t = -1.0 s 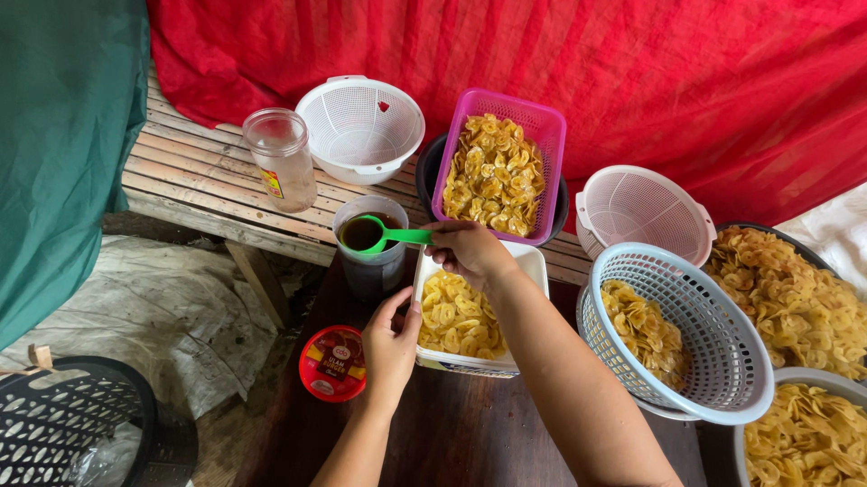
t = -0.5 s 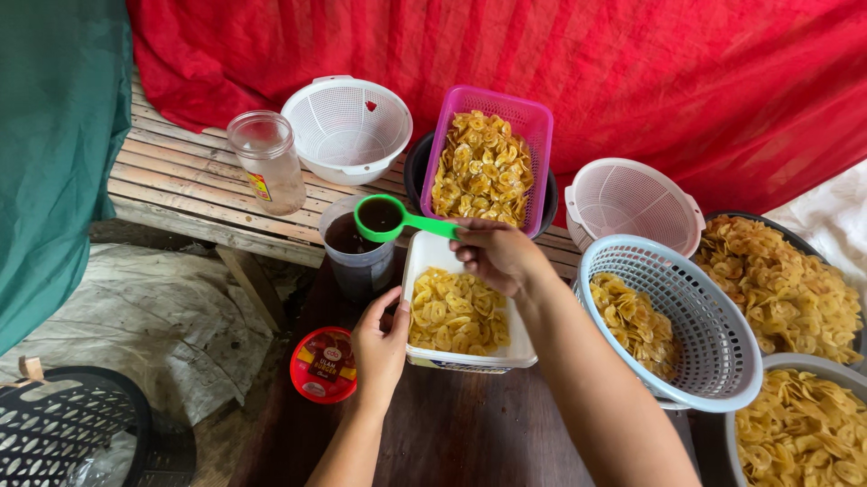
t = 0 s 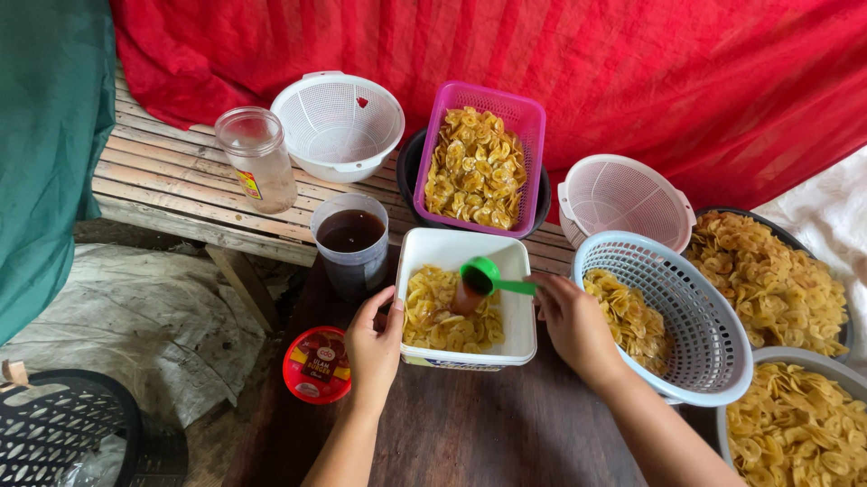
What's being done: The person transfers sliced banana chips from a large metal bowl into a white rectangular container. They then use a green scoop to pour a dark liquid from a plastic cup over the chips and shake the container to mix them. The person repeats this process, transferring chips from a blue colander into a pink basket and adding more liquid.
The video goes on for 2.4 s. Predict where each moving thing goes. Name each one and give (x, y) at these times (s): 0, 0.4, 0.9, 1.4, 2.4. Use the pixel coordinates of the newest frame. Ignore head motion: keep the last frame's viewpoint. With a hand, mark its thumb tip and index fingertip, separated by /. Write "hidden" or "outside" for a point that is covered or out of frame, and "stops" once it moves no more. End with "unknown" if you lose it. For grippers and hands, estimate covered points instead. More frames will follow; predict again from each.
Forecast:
green plastic scoop: (494, 280) (465, 226) (361, 229) (368, 231) (482, 251)
right hand: (539, 295)/(530, 278) (522, 242)/(510, 235) (397, 231)/(383, 218) (424, 230)/(413, 232) (531, 262)/(525, 246)

